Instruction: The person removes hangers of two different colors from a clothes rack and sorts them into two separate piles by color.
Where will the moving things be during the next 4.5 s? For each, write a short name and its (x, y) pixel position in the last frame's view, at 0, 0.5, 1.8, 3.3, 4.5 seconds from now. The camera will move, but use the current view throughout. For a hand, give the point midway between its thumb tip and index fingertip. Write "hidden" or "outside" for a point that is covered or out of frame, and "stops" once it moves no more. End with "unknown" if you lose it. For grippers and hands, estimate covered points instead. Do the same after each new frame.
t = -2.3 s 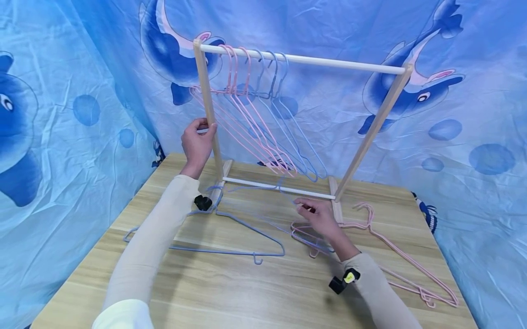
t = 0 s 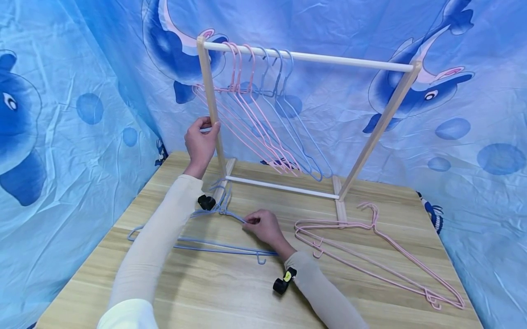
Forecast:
light blue wire hanger: (288, 115) (288, 115) (288, 115) (289, 116) (317, 111)
right hand: (238, 225) (237, 224) (329, 184) (298, 121) (329, 119)

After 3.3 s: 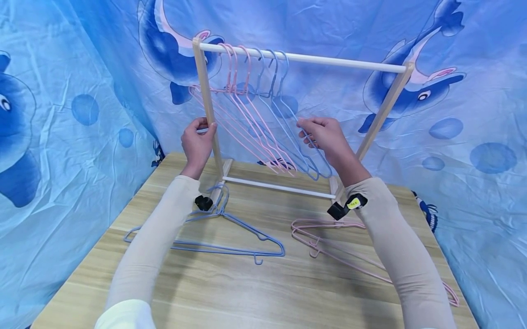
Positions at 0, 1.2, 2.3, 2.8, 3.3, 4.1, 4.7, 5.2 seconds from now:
light blue wire hanger: (285, 116) (313, 111) (324, 159) (311, 179) (292, 200) (234, 219) (215, 225) (213, 227)
right hand: (294, 122) (324, 120) (341, 165) (332, 185) (313, 202) (258, 214) (236, 218) (233, 220)

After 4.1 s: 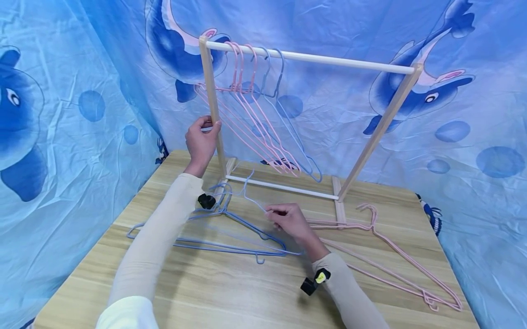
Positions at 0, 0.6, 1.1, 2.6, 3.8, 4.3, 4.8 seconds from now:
light blue wire hanger: (237, 218) (217, 223) (216, 226) stops
right hand: (261, 213) (239, 217) (236, 219) (269, 212) (316, 138) (294, 127) (287, 128)

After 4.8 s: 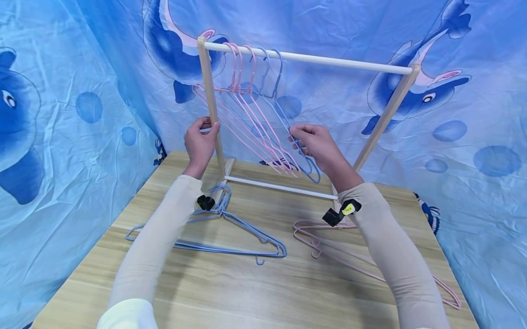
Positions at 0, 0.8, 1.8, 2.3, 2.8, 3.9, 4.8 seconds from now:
blue wire hanger: (278, 120) (288, 114) (317, 130) (320, 153) (312, 175) (262, 210) (225, 226)
right hand: (286, 129) (296, 118) (331, 142) (337, 163) (332, 182) (281, 215) (248, 224)

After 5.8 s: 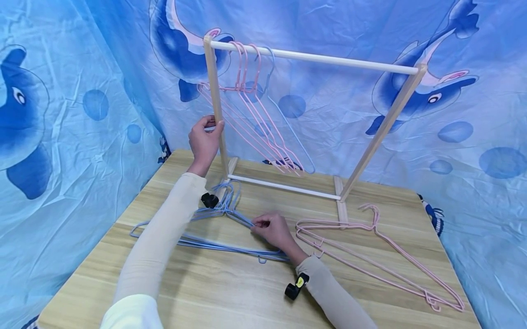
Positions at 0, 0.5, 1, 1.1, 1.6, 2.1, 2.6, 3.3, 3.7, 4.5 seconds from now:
light blue wire hanger: (272, 115) (272, 115) (272, 115) (272, 115) (272, 115) (272, 115) (272, 115) (272, 116) (273, 115) (287, 107)
right hand: (246, 229) (246, 230) (258, 221) (267, 219) (306, 197) (323, 164) (301, 136) (283, 122) (284, 121) (301, 116)

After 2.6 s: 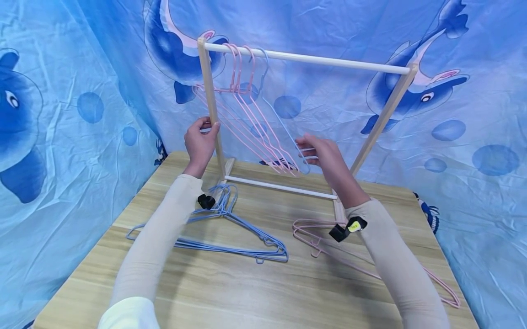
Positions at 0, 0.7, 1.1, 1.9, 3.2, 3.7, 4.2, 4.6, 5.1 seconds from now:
light blue wire hanger: (267, 116) (267, 117) (268, 116) (281, 108) (305, 155) (308, 166) (299, 184) (281, 202) (250, 213)
right hand: (296, 137) (278, 123) (279, 121) (295, 117) (327, 164) (330, 174) (322, 187) (305, 203) (274, 212)

